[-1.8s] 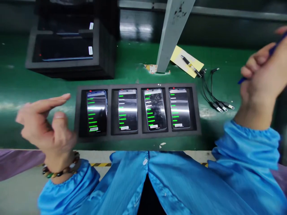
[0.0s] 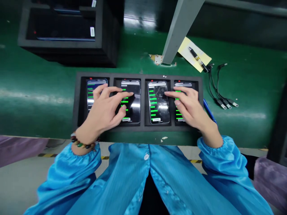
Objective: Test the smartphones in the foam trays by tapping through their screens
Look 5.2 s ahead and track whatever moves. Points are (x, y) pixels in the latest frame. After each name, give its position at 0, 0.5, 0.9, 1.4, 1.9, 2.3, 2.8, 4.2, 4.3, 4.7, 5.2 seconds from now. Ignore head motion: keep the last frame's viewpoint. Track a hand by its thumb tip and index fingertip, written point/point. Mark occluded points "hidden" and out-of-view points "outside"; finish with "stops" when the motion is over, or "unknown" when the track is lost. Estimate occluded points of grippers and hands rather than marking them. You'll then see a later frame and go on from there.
left hand: (126, 106)/(133, 96) (149, 105)/(157, 98) (148, 103)/(155, 94) (148, 104)/(156, 96) (137, 102)/(146, 91) (84, 112)/(95, 103) (85, 106)/(92, 96) (80, 105)/(87, 97) (82, 106)/(88, 98) (88, 108)/(93, 98) (79, 107)/(83, 94)
right hand: (178, 102)/(169, 94) (199, 105)/(191, 97) (197, 105)/(187, 98) (197, 108)/(187, 102) (191, 111)/(181, 104) (162, 115)/(150, 108) (141, 107)/(131, 97) (172, 111)/(164, 103) (165, 110)/(157, 102) (162, 108)/(153, 98) (209, 107)/(210, 106)

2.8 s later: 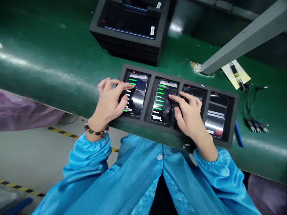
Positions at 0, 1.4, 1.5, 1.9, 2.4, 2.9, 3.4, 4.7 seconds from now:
blue pen: (239, 134) (239, 134) (239, 134) (239, 134) (239, 129) (244, 124) (273, 155) (245, 152)
blue pen cap: hidden hidden hidden hidden (239, 121) (242, 115) stops
left hand: (127, 96)/(134, 87) (123, 94)/(128, 88) (124, 95)/(129, 88) (128, 98)/(133, 90) (126, 96)/(128, 84) (125, 93)/(127, 85) (123, 92)/(125, 83) (196, 140)/(204, 141)
right hand: (178, 109)/(169, 97) (206, 120)/(198, 110) (199, 118)/(191, 108) (199, 115)/(191, 103) (240, 125)/(239, 124) (241, 119)/(242, 117) (272, 151)/(260, 141) (227, 132)/(233, 146)

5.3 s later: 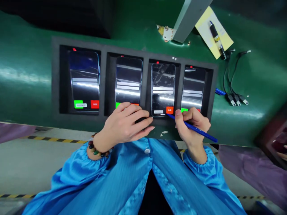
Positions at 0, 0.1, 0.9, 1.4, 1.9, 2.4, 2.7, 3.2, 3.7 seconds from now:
blue pen: (194, 128) (191, 128) (152, 126) (136, 124) (101, 131) (90, 130) (90, 130) (105, 126) (152, 128)
left hand: (153, 125)/(152, 120) (152, 126)/(152, 120) (42, 82)/(50, 78) (46, 81)/(53, 76) (68, 93)/(60, 88) (66, 95)/(61, 89) (65, 94)/(62, 89) (66, 94)/(61, 88) (58, 89)/(59, 85)
right hand: (175, 111)/(184, 126) (176, 111)/(184, 126) (141, 110)/(152, 123) (135, 108)/(143, 122) (103, 117)/(114, 128) (98, 116)/(106, 127) (98, 115)/(106, 127) (110, 111)/(121, 125) (146, 113)/(155, 128)

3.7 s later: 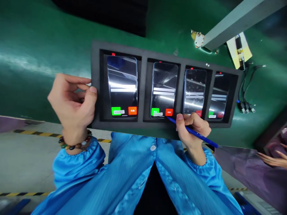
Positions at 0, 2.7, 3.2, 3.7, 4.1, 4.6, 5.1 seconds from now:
blue pen: (193, 133) (246, 130) (258, 110) (270, 110) (283, 112) (286, 116) (279, 113)
blue pen cap: (238, 102) (238, 102) (238, 102) (238, 102) (235, 98) (260, 101) (264, 107)
right hand: (177, 116)/(186, 131) (239, 116)/(241, 130) (262, 106)/(252, 100) outside/(271, 105) outside/(281, 110) outside/(285, 113) outside/(279, 112)

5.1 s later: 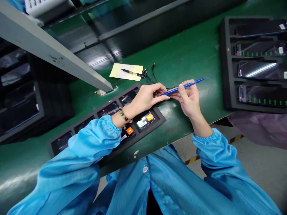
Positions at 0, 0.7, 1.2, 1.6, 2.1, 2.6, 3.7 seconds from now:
blue pen: (183, 87) (170, 94) (157, 96) stops
blue pen cap: (167, 93) (161, 89) (156, 90) stops
smartphone with lit screen: (140, 112) (140, 112) (140, 112) (140, 112) (140, 112) (140, 112) (144, 117)
smartphone with lit screen: (63, 143) (63, 143) (63, 143) (63, 143) (63, 143) (63, 143) (69, 168)
left hand: (171, 98)/(166, 95) (132, 113)/(132, 96) (53, 165)/(42, 157) (55, 165)/(49, 157) (59, 165)/(60, 156) (61, 161)/(65, 152) (39, 163)/(55, 155)
right hand: (179, 86)/(182, 86) (165, 98)/(163, 94) (148, 124)/(137, 117) (126, 130)/(115, 123) (116, 117)/(114, 110) (136, 96)/(136, 92) (167, 111)/(145, 89)

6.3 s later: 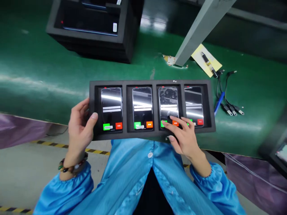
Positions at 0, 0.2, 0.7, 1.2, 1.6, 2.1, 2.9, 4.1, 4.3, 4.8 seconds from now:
black four-slot foam tray: (155, 109) (154, 108) (156, 106) (158, 97) stops
left hand: (99, 114)/(91, 99) (100, 121)/(89, 101) (105, 117)/(93, 94) (105, 92)/(98, 76) (102, 92)/(98, 78) (101, 93)/(98, 79) (116, 88)/(101, 66) (124, 85)/(122, 68) (129, 82)/(125, 64) (151, 87)/(154, 64)
right hand: (172, 137)/(163, 127) (150, 140)/(140, 131) (211, 120)/(205, 108) (200, 115)/(191, 107) (164, 114)/(156, 106) (154, 113)/(144, 107) (210, 101)/(210, 93) (207, 95)/(206, 98) (202, 96)/(203, 93) (172, 95)/(175, 89)

